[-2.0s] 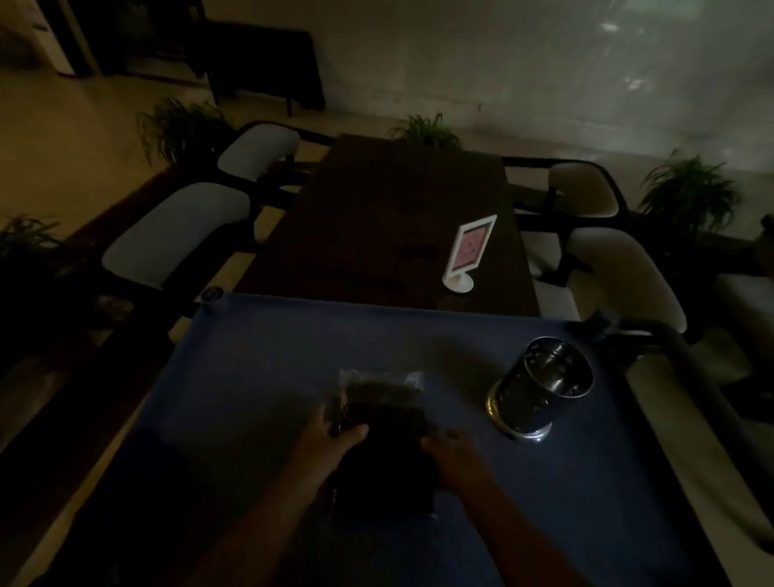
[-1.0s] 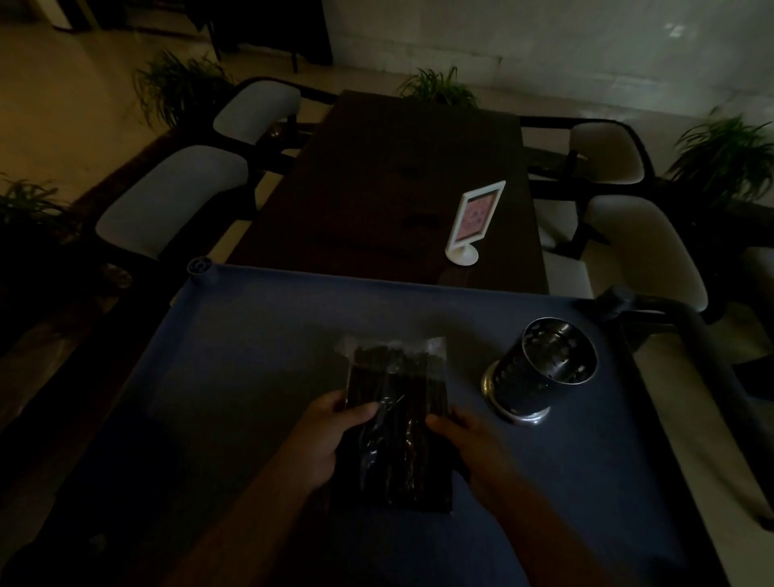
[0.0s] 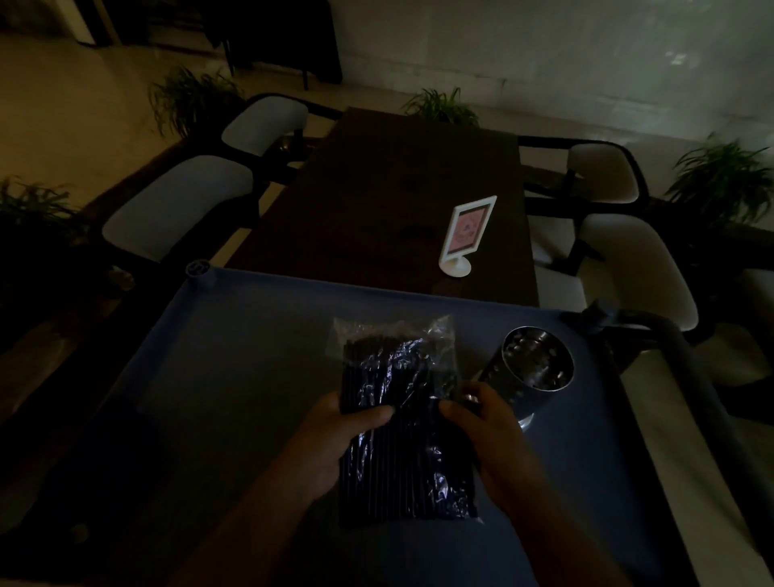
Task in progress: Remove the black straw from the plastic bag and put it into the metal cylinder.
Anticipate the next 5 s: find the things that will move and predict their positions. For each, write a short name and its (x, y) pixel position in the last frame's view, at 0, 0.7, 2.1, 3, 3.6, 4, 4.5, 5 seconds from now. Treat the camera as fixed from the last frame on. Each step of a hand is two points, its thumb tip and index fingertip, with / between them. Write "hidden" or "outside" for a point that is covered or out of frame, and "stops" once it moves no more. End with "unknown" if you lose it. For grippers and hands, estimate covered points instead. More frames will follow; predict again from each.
clear plastic bag: (403, 421) (385, 462) (385, 447) (398, 452) (414, 449) (426, 454) (443, 453) (456, 448)
bundle of black straws: (403, 431) (383, 466) (381, 456) (394, 466) (403, 481) (409, 497) (427, 497) (443, 494)
left hand: (394, 419)/(385, 395) (377, 400)/(376, 391) (383, 442)/(384, 420) (398, 454)/(388, 426) (404, 463)/(401, 437) (408, 474)/(413, 443) (420, 498)/(422, 451) (432, 501)/(433, 451)
right hand: (439, 404)/(443, 389) (337, 377)/(361, 335) (384, 333)/(388, 339) (403, 314)/(409, 321) (414, 301)/(417, 305) (415, 297)/(420, 298) (421, 300)/(429, 299) (430, 300)/(442, 301)

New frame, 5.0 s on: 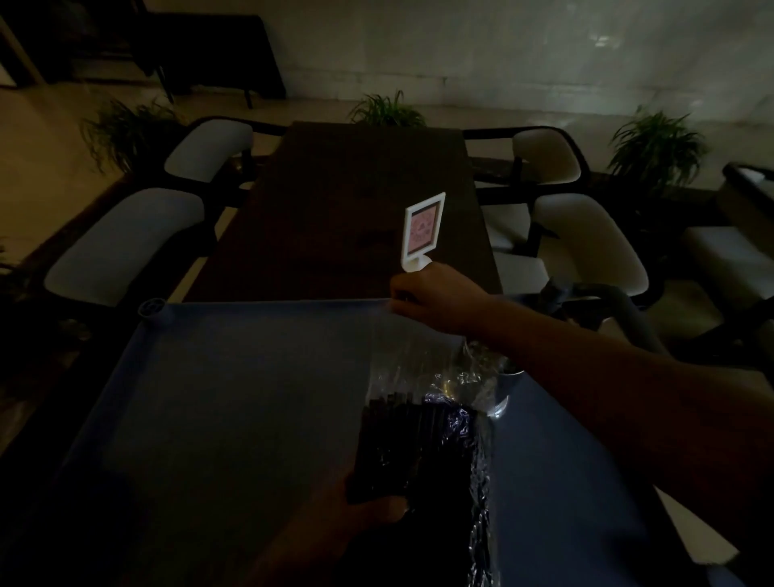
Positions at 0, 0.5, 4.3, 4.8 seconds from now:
clear plastic bag: (429, 448) (410, 432) hidden hidden
bundle of black straws: (421, 496) (404, 476) hidden hidden
left hand: (410, 506)/(408, 455) (396, 500)/(389, 455) unknown
right hand: (388, 305)/(400, 305) (404, 246)/(416, 254) unknown

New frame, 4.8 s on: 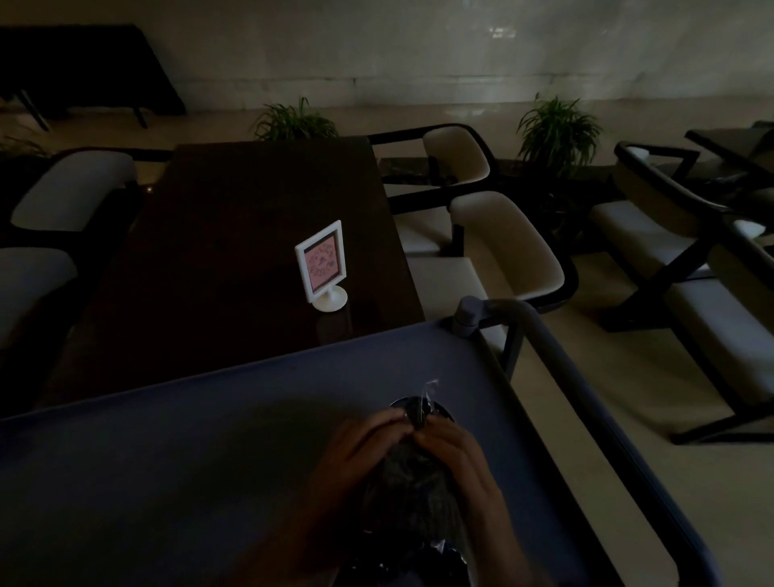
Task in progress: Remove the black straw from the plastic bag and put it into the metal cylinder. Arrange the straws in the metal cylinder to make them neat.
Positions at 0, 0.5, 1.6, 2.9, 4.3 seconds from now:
clear plastic bag: hidden (438, 419) (423, 400) (432, 407) (117, 536)
bundle of black straws: hidden (432, 430) (418, 425) (416, 434) (416, 434)

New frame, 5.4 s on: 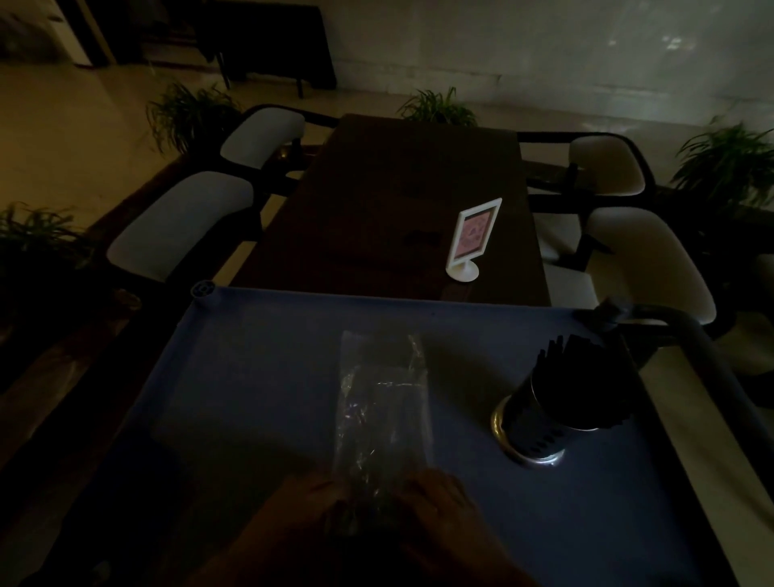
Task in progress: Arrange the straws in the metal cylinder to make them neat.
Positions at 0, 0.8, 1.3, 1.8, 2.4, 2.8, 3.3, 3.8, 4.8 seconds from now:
clear plastic bag: (382, 424) (385, 423) (445, 416) stops
bundle of black straws: (578, 384) (578, 384) (578, 384) (579, 385) (561, 386) (553, 381) (552, 376) (555, 380) (550, 384)
left hand: (347, 487)/(352, 486) (383, 491)/(373, 421) (467, 414)/(466, 385) (547, 432)/(532, 368) (559, 417)/(535, 353) (545, 404)/(536, 350) (551, 392)/(555, 354) (546, 392)/(541, 355) (538, 382)/(539, 368)
right hand: (401, 546)/(400, 499) (403, 483)/(401, 430) (555, 464)/(558, 470) (575, 435)/(604, 374) (561, 407)/(571, 360) (549, 387)/(549, 358) (544, 387)/(546, 360) (556, 392)/(557, 366) (540, 406)/(546, 374)

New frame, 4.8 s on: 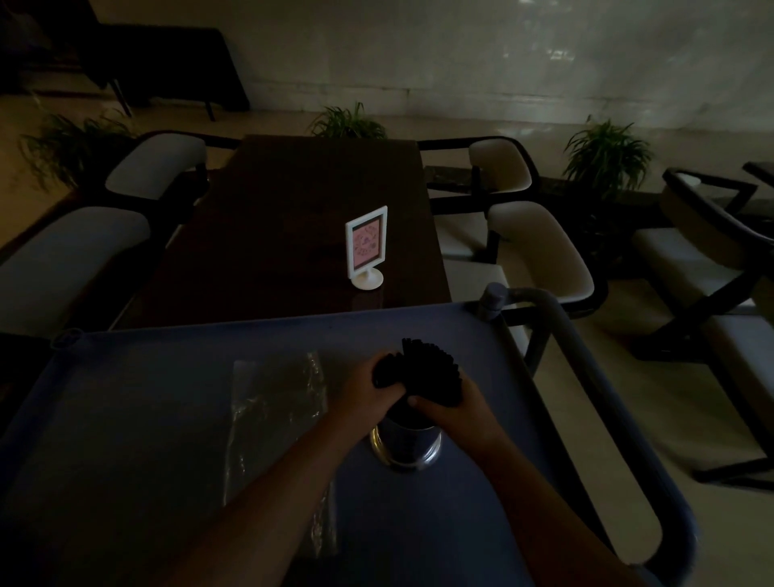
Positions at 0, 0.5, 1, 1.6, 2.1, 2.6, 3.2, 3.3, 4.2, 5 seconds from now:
bundle of black straws: (420, 380) (413, 375) (397, 358) (339, 264) (379, 341) (388, 337) (454, 384) (459, 390) (464, 370) (427, 376)
left hand: (410, 380)/(408, 366) (401, 345)/(405, 335) (386, 294)/(389, 284) (318, 199)/(318, 197) (350, 297)/(363, 291) (342, 307)/(365, 294) (362, 357)/(381, 350) (360, 362)/(380, 364) (346, 375)/(366, 373) (346, 359)/(354, 350)
right hand: (413, 403)/(420, 370) (411, 398)/(418, 365) (408, 394)/(415, 359) (460, 318)/(456, 295) (448, 338)/(433, 328) (496, 354)/(445, 331) (507, 344)/(490, 352) (507, 351)/(494, 359) (495, 324)/(492, 323) (420, 370)/(438, 346)

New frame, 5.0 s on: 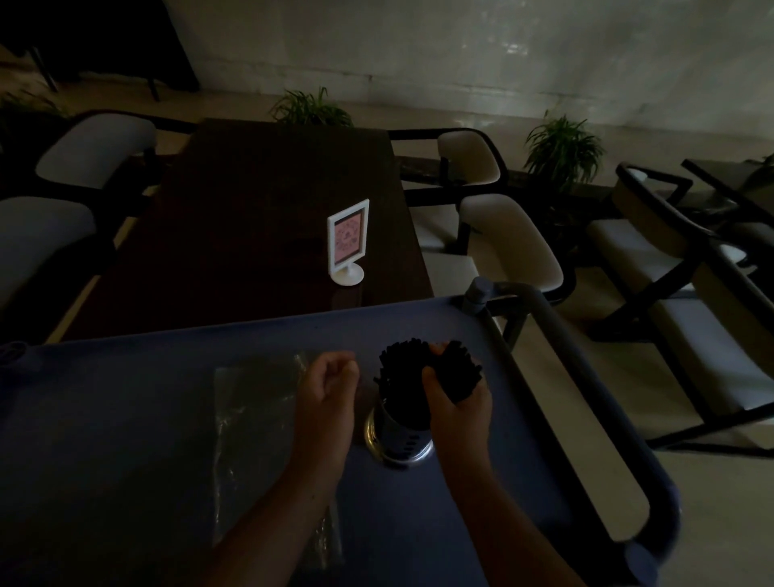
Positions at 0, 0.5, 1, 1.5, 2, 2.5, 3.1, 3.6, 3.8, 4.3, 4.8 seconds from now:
bundle of black straws: (433, 378) (419, 375) (413, 381) (407, 385) (405, 376) (408, 375) (413, 375) (404, 376) (400, 371) stops
left hand: (350, 365)/(358, 355) (406, 375)/(384, 341) (385, 368)/(399, 359) (408, 410)/(388, 354) (400, 381)/(393, 354) (400, 380)/(392, 365) (403, 370)/(404, 366) (395, 325)/(402, 316) (389, 303)/(394, 307) (384, 296)/(390, 308) (377, 296)/(382, 306)
right hand: (425, 372)/(442, 346) (432, 369)/(454, 333) (447, 367)/(456, 332) (397, 421)/(418, 371) (409, 387)/(415, 363) (405, 390)/(412, 360) (407, 381)/(417, 349) (397, 386)/(401, 354) (395, 385)/(398, 353) (395, 391)/(406, 344) (398, 398)/(412, 350)

